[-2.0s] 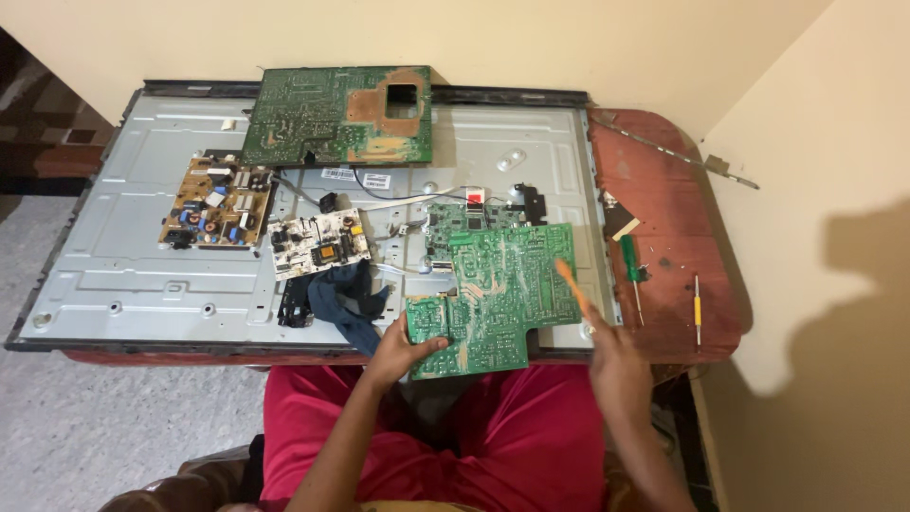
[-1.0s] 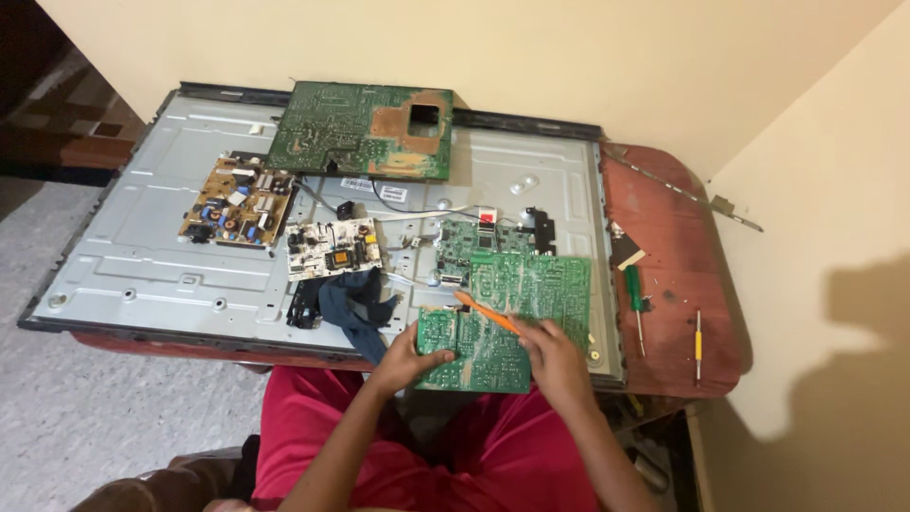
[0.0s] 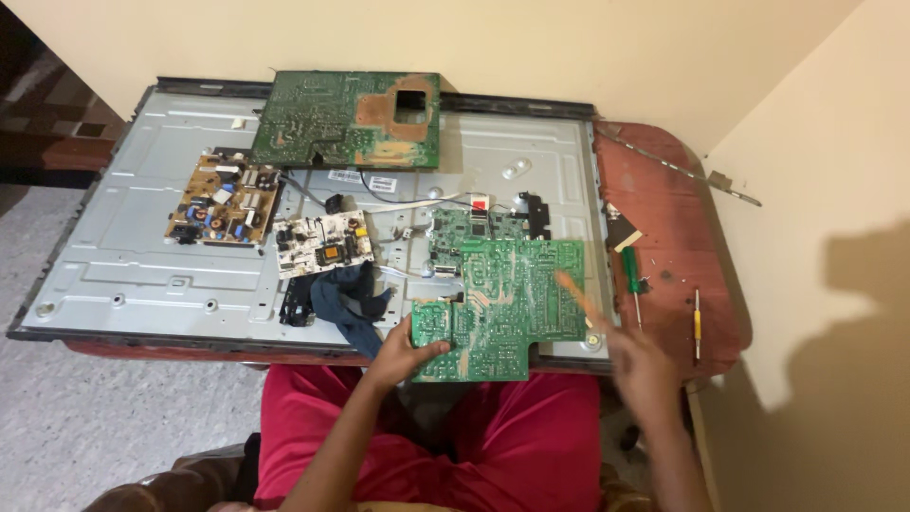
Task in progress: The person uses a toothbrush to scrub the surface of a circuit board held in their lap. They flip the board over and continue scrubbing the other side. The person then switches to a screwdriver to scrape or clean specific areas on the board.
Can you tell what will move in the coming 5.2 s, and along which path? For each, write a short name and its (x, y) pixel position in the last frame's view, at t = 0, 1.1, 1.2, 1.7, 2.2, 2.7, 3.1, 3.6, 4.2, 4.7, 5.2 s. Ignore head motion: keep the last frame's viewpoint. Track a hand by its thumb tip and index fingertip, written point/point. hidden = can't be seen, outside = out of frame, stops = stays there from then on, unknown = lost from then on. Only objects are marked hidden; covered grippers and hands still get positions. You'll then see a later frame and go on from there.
orange toothbrush: (583, 302) (475, 359) (515, 320) (537, 352) (534, 358) (512, 364) (541, 357) (506, 319) (543, 287) (481, 268) (501, 282)
left hand: (447, 347)/(436, 316) (410, 310)/(429, 324) (410, 309)/(420, 329) (438, 318)/(417, 302) (437, 317)/(429, 310) (443, 322)/(436, 315) (447, 327)/(436, 320) stops
right hand: (611, 347)/(600, 328) (520, 386)/(492, 362) (569, 359)/(545, 335) (570, 366)/(560, 352) (567, 367)/(557, 352) (547, 376)/(530, 364) (581, 364)/(572, 352) (545, 354)/(529, 330) (568, 338)/(560, 304) (507, 317)/(499, 277) (536, 325)/(524, 298)

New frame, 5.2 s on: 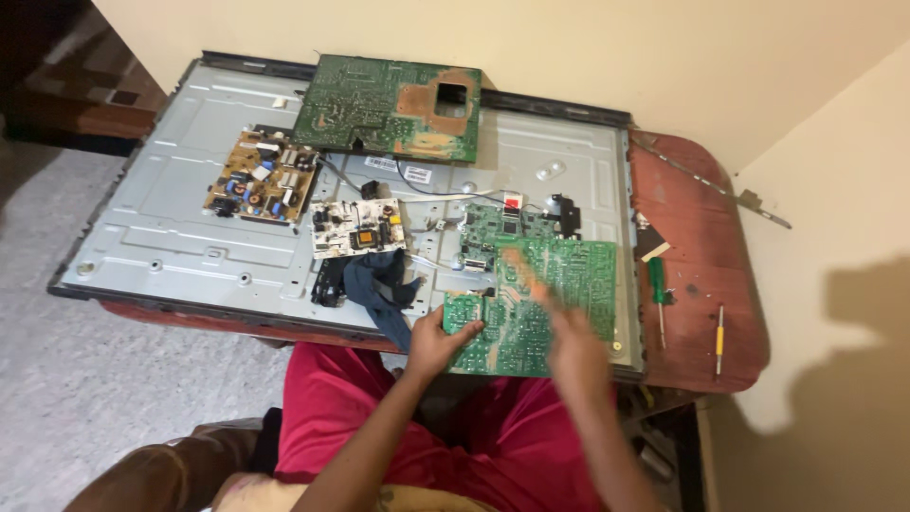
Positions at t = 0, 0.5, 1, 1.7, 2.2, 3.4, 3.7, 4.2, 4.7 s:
orange toothbrush: (530, 280) (633, 285) (618, 323) (614, 319) (621, 332) (627, 341) stops
black-handled metal scraper tool: hidden hidden hidden hidden hidden (546, 364) (540, 336) (538, 323) (540, 320)
right hand: (563, 325)/(553, 297) (648, 334)/(646, 306) (619, 334)/(621, 311) (610, 340)/(620, 325) (627, 326)/(632, 319) (532, 367)/(522, 349) (546, 343)/(532, 315) (539, 331)/(528, 313) (539, 326)/(530, 309)

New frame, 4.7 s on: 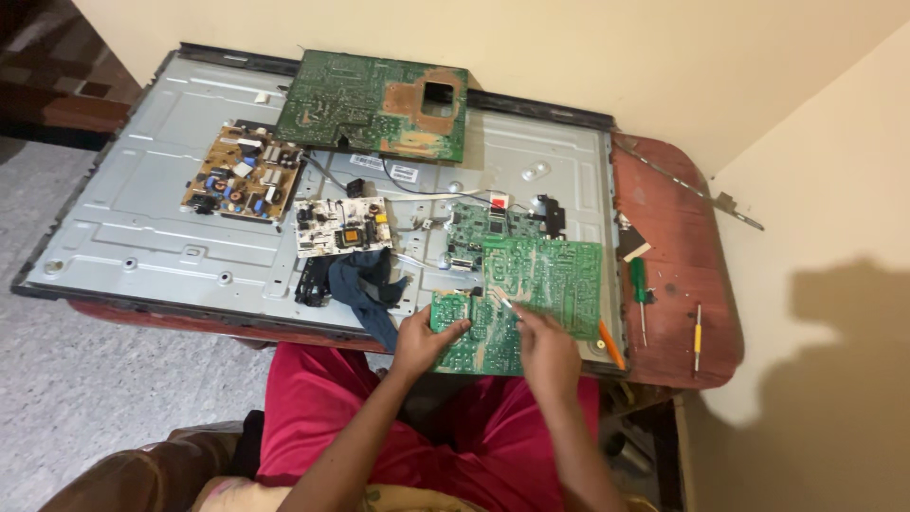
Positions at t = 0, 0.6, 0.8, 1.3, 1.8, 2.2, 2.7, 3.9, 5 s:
black-handled metal scraper tool: (526, 320) (552, 312) (534, 319) (531, 328) (539, 332) (539, 330) (539, 334) (522, 345) (528, 342)
right hand: (525, 326)/(516, 309) (539, 307)/(531, 296) (517, 311)/(518, 300) (514, 312)/(518, 308) (516, 317)/(519, 315) (517, 316)/(520, 316) (514, 320)/(518, 317) stops

